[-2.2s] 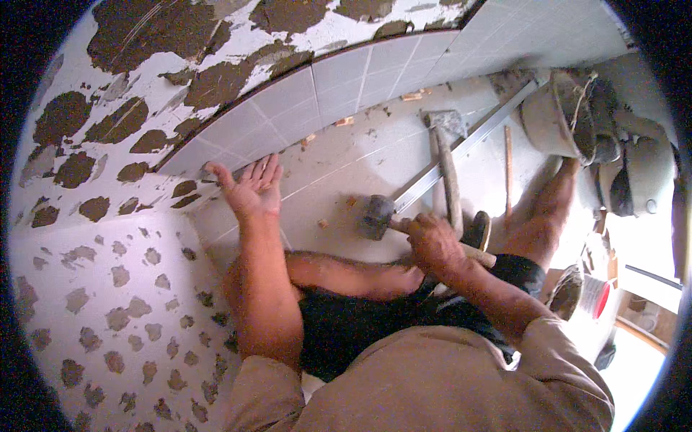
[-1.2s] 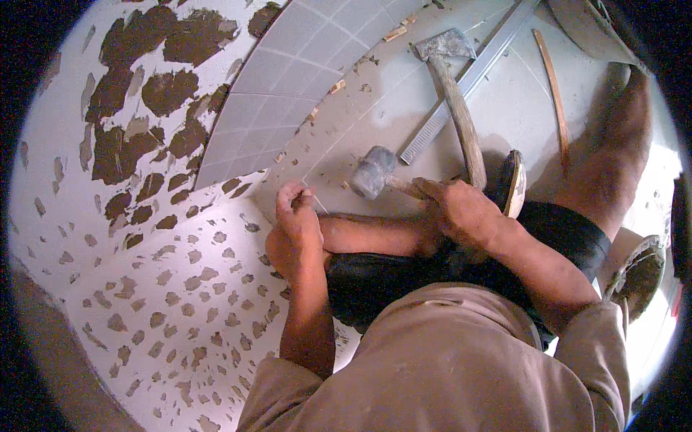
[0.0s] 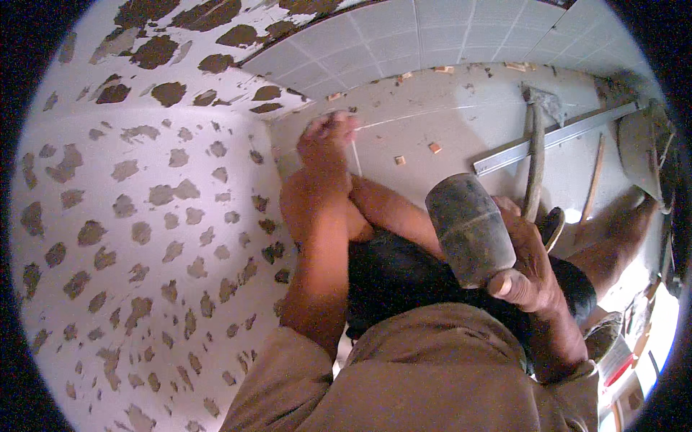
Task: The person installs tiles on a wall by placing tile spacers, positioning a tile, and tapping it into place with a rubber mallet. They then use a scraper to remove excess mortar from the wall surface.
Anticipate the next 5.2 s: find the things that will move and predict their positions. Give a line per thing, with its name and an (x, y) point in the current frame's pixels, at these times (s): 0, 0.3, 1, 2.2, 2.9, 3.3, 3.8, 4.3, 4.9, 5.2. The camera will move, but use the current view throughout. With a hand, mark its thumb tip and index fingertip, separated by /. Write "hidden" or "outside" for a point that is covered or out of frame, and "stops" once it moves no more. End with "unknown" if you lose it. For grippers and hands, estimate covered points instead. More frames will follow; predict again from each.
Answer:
rubber mallet with wooden handle: (476, 232) (515, 210) (466, 175) (454, 168) (433, 157) (420, 169) (395, 205) (417, 186) (460, 155) (467, 173)
left hand: (340, 117)/(344, 120) (289, 90)/(292, 91) (296, 115)/(305, 111) (353, 97)/(360, 97) (326, 90)/(334, 96) (307, 82)/(313, 90) (298, 131)/(296, 131) (331, 135)/(324, 135) (329, 90)/(342, 99) (379, 132)/(372, 138)
right hand: (492, 293)/(470, 218) (593, 219)/(498, 178) (555, 155)/(469, 148) (474, 238)/(468, 222) (468, 213)/(462, 203) (422, 266)/(407, 219) (385, 276)/(381, 213) (420, 261)/(398, 214) (476, 230)/(467, 206) (471, 242)/(466, 226)

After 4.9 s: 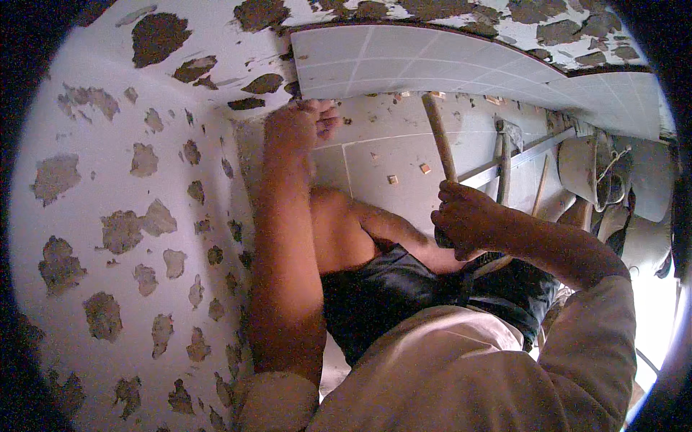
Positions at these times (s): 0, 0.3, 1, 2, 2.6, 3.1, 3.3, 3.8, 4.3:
rubber mallet with wooden handle: (450, 178) (451, 193) (453, 213) (369, 139) (358, 155) (356, 130) (358, 132) (366, 123) (396, 125)
left hand: (321, 97)/(330, 109) (370, 151)/(358, 157) (261, 101)/(255, 108) (303, 85)/(281, 78) (284, 86)/(273, 82) (269, 95)/(278, 79) (286, 68)/(283, 69) (290, 82)/(283, 81) (283, 100)/(314, 114)
right hand: (467, 245)/(457, 224) (460, 255)/(453, 241) (449, 274)/(430, 216) (389, 142)/(386, 133) (381, 154)/(384, 152) (381, 132)/(383, 129) (383, 133)/(388, 127) (388, 125)/(398, 121) (436, 138)/(435, 130)

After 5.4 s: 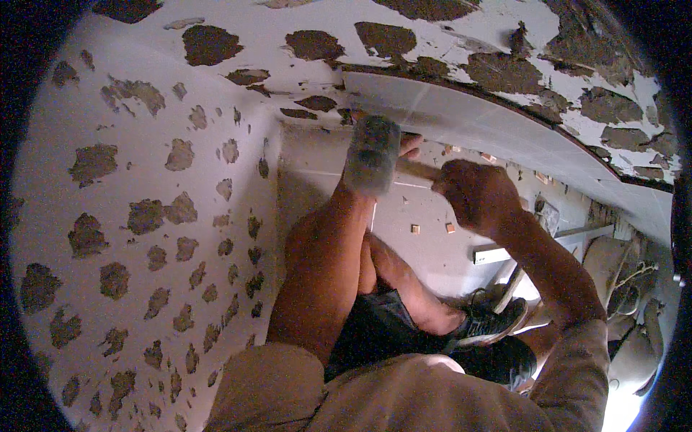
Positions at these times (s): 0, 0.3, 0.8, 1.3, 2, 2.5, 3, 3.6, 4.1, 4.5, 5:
rubber mallet with wooden handle: (404, 165) (439, 182) (446, 185) (443, 209) (439, 232) (436, 239) (448, 187) (457, 179) (459, 173) (449, 193) (443, 198)
left hand: (415, 138)/(407, 122) (360, 113)/(399, 127) (346, 113)/(396, 130) (350, 114)/(397, 133) (350, 110)/(401, 125) (346, 112)/(391, 129) (350, 110)/(393, 124) (341, 110)/(393, 129) (346, 108)/(394, 128) (353, 105)/(393, 123) (347, 105)/(391, 124)
right hand: (446, 193)/(444, 187) (465, 202)/(475, 194) (475, 197)/(484, 194) (472, 213)/(480, 208) (469, 239)/(479, 225) (464, 235)/(471, 223) (468, 207)/(478, 199) (482, 196)/(494, 192) (480, 197)/(493, 194) (474, 200)/(486, 194) (464, 223)/(476, 223)

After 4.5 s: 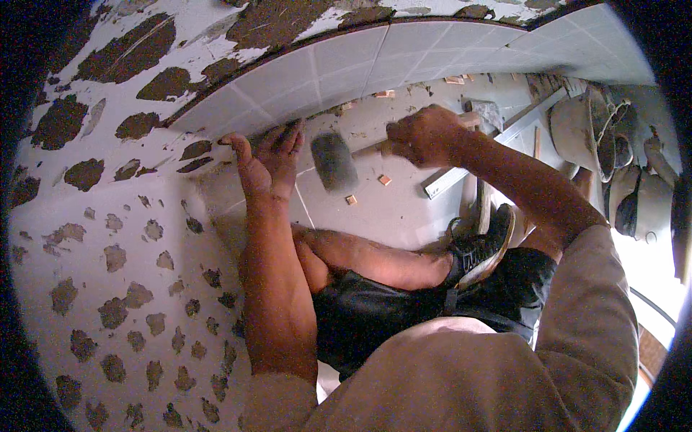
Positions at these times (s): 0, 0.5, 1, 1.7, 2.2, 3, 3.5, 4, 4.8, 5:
rubber mallet with wooden handle: (365, 152) (359, 161) (376, 198) (361, 164) (339, 147) (430, 218) (437, 213) stops
left hand: (228, 135)/(280, 123) (225, 136)/(281, 125) (225, 132)/(271, 133) (225, 146)/(243, 147) (227, 146)/(242, 149) (202, 173)/(205, 162) (246, 235)/(230, 228) (258, 229)/(244, 222) (255, 240)/(242, 233) (257, 234)/(244, 227)
right hand: (389, 146)/(400, 133) (390, 173)/(405, 165) (406, 220)/(412, 211) (390, 174)/(403, 166) (369, 151)/(381, 144) (479, 235)/(478, 224) (292, 171)/(277, 175) (262, 156)/(258, 158) (254, 151)/(244, 150) (250, 148)/(241, 144)

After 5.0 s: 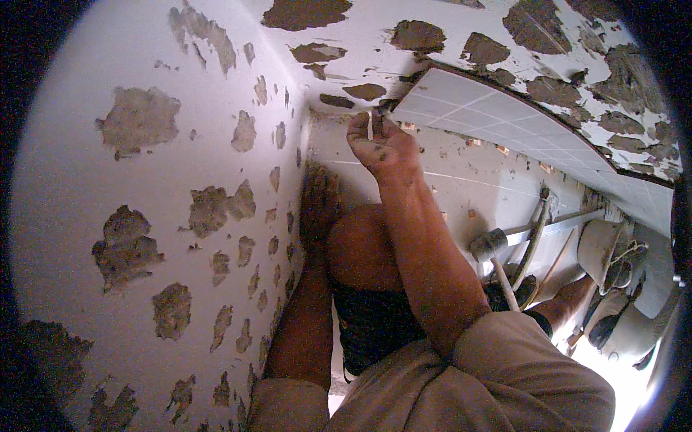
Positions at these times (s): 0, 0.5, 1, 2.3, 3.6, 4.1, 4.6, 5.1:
mortar-stained bucket with rope handle: (603, 253) (603, 253) (603, 253) (603, 253) (603, 253) (607, 265) (614, 267) (614, 267)
small dark lump of mortar: (381, 111) (380, 105) (388, 172) (591, 389) hidden hidden hidden hidden
left hand: (339, 199)/(325, 185) (335, 198)/(323, 184) (344, 196)/(332, 182) (359, 191)/(348, 178) (381, 190)/(364, 177) (355, 180)/(330, 171) (372, 182)/(350, 174) (380, 182)/(367, 178)
right hand: (382, 120)/(377, 112) (385, 119)/(380, 106) (408, 185)/(387, 173) (595, 394)/(593, 386) (599, 286)/(590, 276) (609, 282)/(604, 278) (571, 254)/(567, 251) (553, 305)/(553, 303)

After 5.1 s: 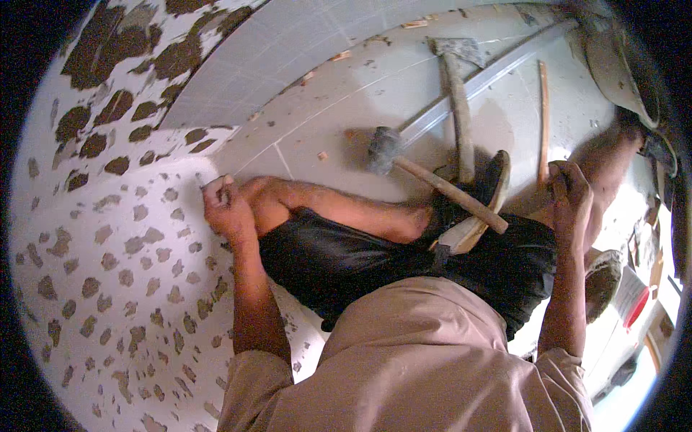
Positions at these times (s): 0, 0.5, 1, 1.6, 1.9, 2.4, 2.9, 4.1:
rubber mallet with wooden handle: (416, 171) (416, 171) (416, 171) (416, 171) (416, 171) (412, 173) (430, 199) (429, 189)
chisel with orange guard handle: (557, 353) (557, 353) (557, 353) (559, 360) (560, 362) (561, 366) (621, 357) (200, 206)
left hand: (226, 180)/(224, 182) (220, 177)/(220, 189) (266, 125)/(266, 125) (278, 139)/(273, 134) (305, 144)/(302, 144) (391, 146)/(365, 142) (409, 179)/(385, 168) (201, 205)/(216, 195)
right hand: (554, 175)/(554, 171) (554, 164)/(551, 162) (605, 348)/(603, 347) (552, 328)/(552, 327) (557, 328)/(556, 328) (565, 347)/(563, 348) (609, 348)/(611, 345) (442, 163)/(452, 141)

